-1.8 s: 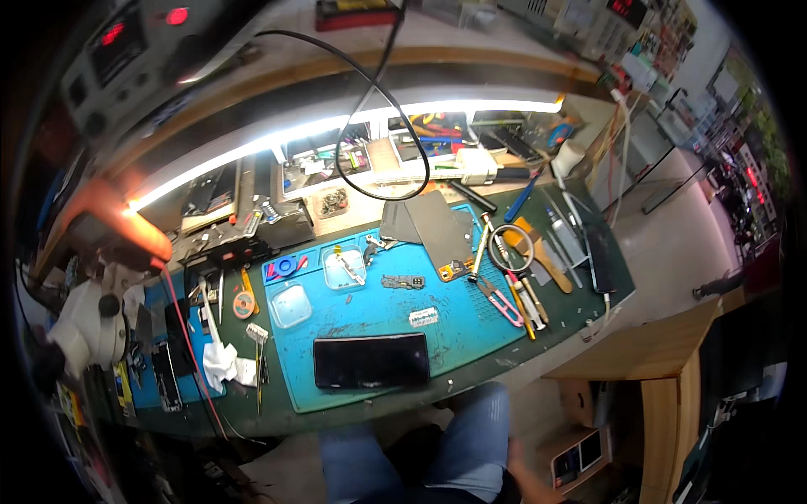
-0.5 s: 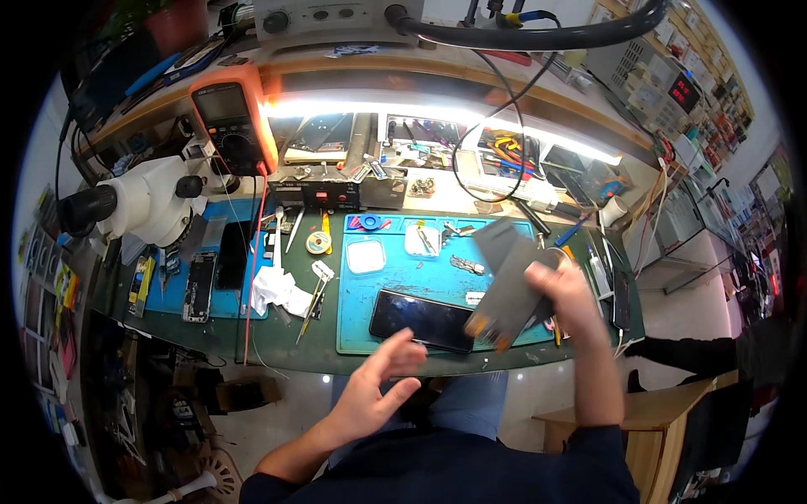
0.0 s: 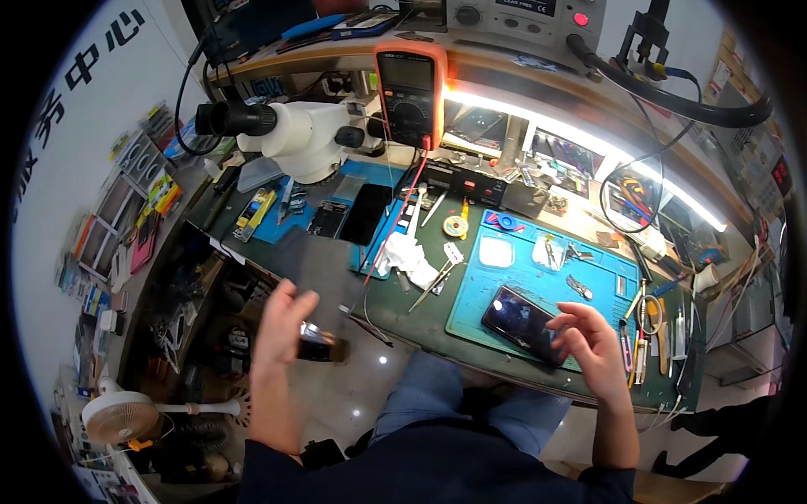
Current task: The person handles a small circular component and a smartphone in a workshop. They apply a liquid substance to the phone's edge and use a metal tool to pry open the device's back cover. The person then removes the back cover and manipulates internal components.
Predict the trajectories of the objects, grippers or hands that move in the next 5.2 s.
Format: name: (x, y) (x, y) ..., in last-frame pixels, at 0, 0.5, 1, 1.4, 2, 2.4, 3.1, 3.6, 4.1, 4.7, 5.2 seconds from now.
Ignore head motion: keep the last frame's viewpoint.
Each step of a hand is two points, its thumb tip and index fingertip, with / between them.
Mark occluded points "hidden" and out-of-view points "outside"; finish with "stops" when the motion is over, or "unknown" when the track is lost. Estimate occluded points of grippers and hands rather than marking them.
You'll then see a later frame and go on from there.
gray phone display panels: (313, 287) (324, 201) (347, 185) (354, 190) stops
smartphone with glossy blue back: (525, 325) (525, 325) (525, 325) (525, 325) (525, 325) (526, 319) (527, 300) (457, 301) (456, 299) (446, 293) (433, 292)
black phone case with banknote: (525, 325) (525, 325) (525, 325) (525, 325) (525, 325) (526, 319) (527, 300) (457, 301) (456, 299) (446, 293) (433, 292)
black phone board cover: (579, 287) (579, 287) (579, 287) (579, 287) (579, 287) (579, 287) (579, 287) (574, 243) (544, 246) (547, 240) (547, 240)
thin dark phone part: hidden hidden hidden hidden hidden hidden hidden hidden hidden (555, 246) (511, 245)
left hand: (318, 297)/(318, 284) (307, 198)/(311, 198) (332, 179)/(326, 172) (326, 250)/(300, 207) (403, 292)/(408, 256) (484, 331)/(522, 288) (514, 330)/(516, 301) (449, 329)/(455, 303) (448, 327)/(455, 301) (437, 323)/(448, 300) (426, 323)/(436, 298)
right hand: (564, 334)/(560, 307) (594, 352)/(592, 333) (599, 361)/(596, 345) (596, 354)/(594, 337) (606, 335)/(617, 325) (546, 338)/(558, 310) (565, 300)/(566, 301) (575, 261)/(576, 251) (547, 249)/(556, 246) (558, 260)/(563, 259) (521, 262)/(524, 257)

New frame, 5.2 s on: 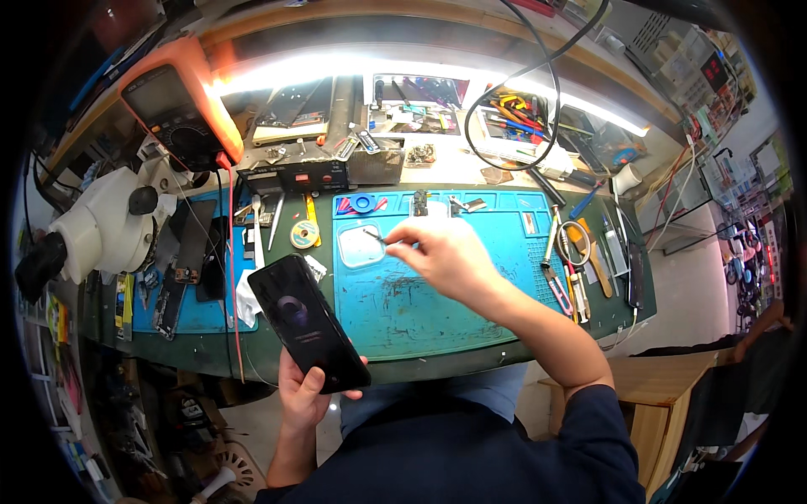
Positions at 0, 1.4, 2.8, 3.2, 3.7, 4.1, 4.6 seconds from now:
black phone board cover: (420, 203) (420, 203) (441, 162) stops
small clear plastic box: (430, 208) (430, 208) (450, 164) stops
small clear plastic box: hidden hidden hidden (482, 170) (456, 206) stops
thin dark phone part: (375, 236) (350, 238) stops
left hand: (314, 368)/(317, 328) (319, 368)/(312, 323) (326, 362)/(319, 320) (326, 362)/(320, 320) (325, 361)/(322, 321) stops
right hand: (395, 248)/(398, 239) (456, 216)/(457, 210) (452, 179)/(449, 136) (484, 177)/(485, 172) (452, 236)/(447, 230) (435, 189)/(440, 186) (465, 227)/(465, 205)

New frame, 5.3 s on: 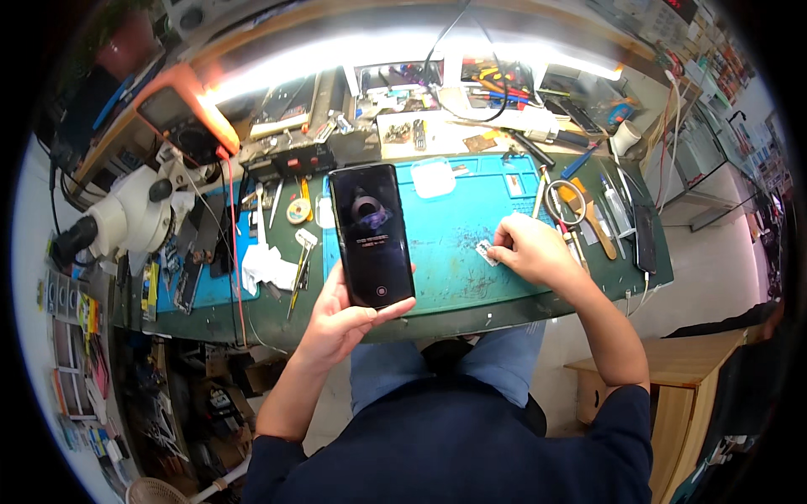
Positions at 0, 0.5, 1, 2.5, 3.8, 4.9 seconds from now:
smartphone with glossy blue back: (372, 236) (429, 167) (429, 182) (450, 193) (464, 217) (427, 283)
black phone case with banknote: (372, 236) (446, 155) (442, 169) (460, 181) (386, 201) (358, 229)
metal razor blade: (487, 252) hidden hidden (503, 237) stops
left hand: (377, 316)/(373, 242) (399, 218)/(388, 174) (381, 230)/(384, 194) (410, 247)/(419, 212) (363, 245)/(363, 222) (336, 298)/(331, 252)
right hand: (496, 249)/(505, 242) (467, 151)/(450, 140) (465, 173)/(454, 159) (423, 236)/(453, 157) (465, 243)/(442, 203) (445, 266)/(452, 242)

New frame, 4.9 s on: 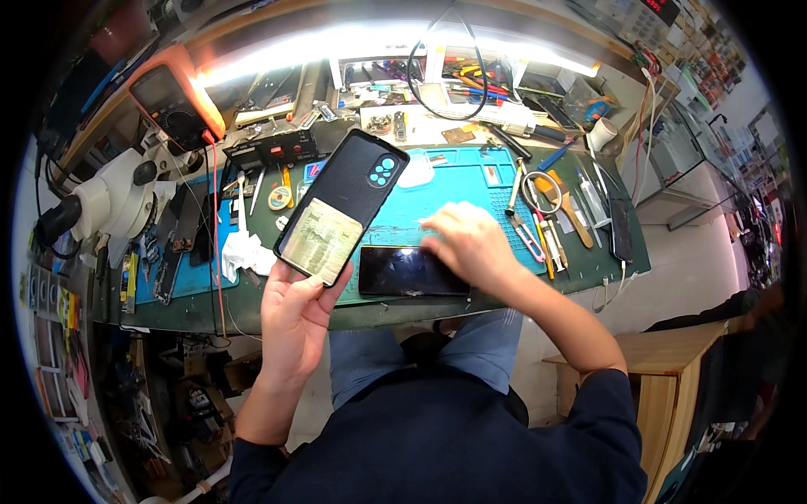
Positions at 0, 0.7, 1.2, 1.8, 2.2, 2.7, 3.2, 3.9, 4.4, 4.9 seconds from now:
smartphone with glossy blue back: (411, 271) (411, 271) (411, 271) (411, 271) (411, 271) (419, 275) (400, 249) (402, 258) (411, 258) (387, 240)
black phone case with banknote: (342, 207) (517, 243) (663, 357) (680, 412) (689, 406) (689, 406) (689, 406) hidden hidden hidden
metal razor blade: (481, 224) (481, 224) (481, 224) (481, 224) (481, 224) (470, 232) (474, 204) (457, 171) (455, 173) (435, 193)
left hand: (317, 278)/(312, 234) (464, 291)/(468, 252) (612, 377)/(625, 353) (554, 404)/(568, 411) (408, 305)/(426, 267) (398, 294)/(395, 255) (373, 270)/(381, 251) (390, 252)/(395, 223) (416, 289)/(422, 228) (391, 223)/(391, 211)
right hand: (424, 252)/(430, 229) (519, 233)/(519, 225) (645, 361)/(643, 353) (686, 417)/(683, 421) (646, 341)/(651, 313) (476, 238)/(486, 230) (476, 213)/(479, 209) (459, 181)/(459, 175) (458, 180)/(457, 176) (438, 202)/(444, 200)

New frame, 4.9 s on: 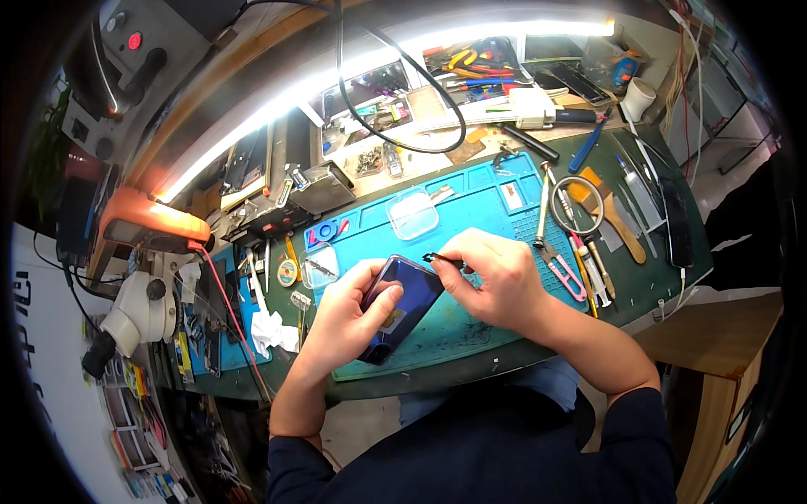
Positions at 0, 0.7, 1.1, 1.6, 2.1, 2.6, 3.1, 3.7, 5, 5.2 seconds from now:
smartphone with glossy blue back: (396, 310) (385, 308) (391, 309) (393, 307) (397, 307) (394, 309) (393, 320) (395, 311) (389, 332) (387, 333)
metal razor blade: (432, 258) (408, 296) (428, 269) (441, 253) (434, 258) (425, 262) (426, 262) (426, 262) (427, 269) (427, 270)
left hand: (396, 291)/(397, 273) (324, 230)/(404, 256) (327, 221)/(413, 254) (333, 219)/(411, 255) (375, 249)/(412, 258) (397, 291)/(409, 263) (398, 290)/(407, 258) (392, 295)/(400, 264) (393, 302)/(400, 276) (389, 302)/(398, 275)
right hand: (440, 266)/(447, 261) (430, 292)/(434, 285) (445, 267)/(447, 266) (461, 252)/(462, 250) (450, 259)/(449, 251) (436, 270)/(440, 265) (425, 291)/(427, 285) (435, 271)/(443, 268) (430, 278)/(419, 257) (428, 283)/(406, 264)

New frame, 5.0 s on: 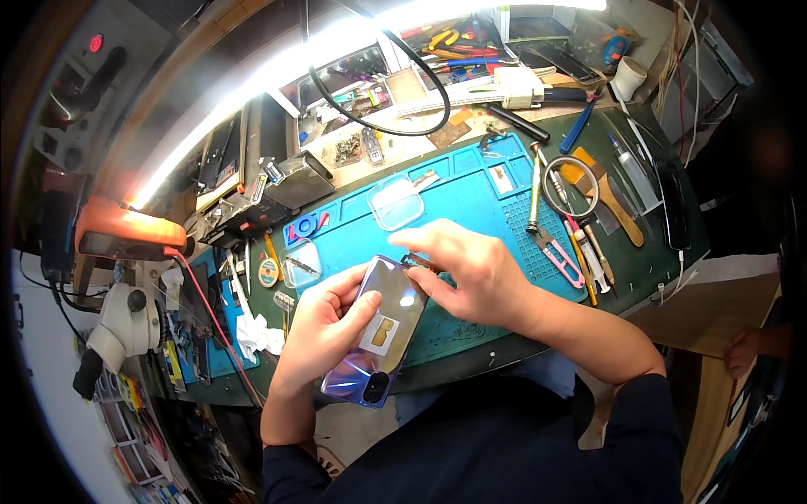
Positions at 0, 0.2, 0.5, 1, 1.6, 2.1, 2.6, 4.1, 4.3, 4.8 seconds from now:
smartphone with glossy blue back: (377, 330) (376, 331) (378, 327) (383, 318) (387, 319) (427, 283) (400, 297) stops
left hand: (379, 299)/(385, 269) (375, 299)/(383, 269) (379, 294)/(386, 263) (384, 296)/(392, 259) (392, 292)/(404, 261) (436, 272)/(440, 245) (312, 397)/(322, 403) outside outside outside
right hand: (418, 270)/(404, 249) (416, 276)/(391, 257) (417, 270)/(408, 250) (418, 265)/(429, 262) (425, 272)/(434, 272) (515, 226)/(510, 202) (463, 329)/(426, 330) (322, 430)/(313, 428) (328, 445)/(317, 439) (354, 501)/(332, 500)

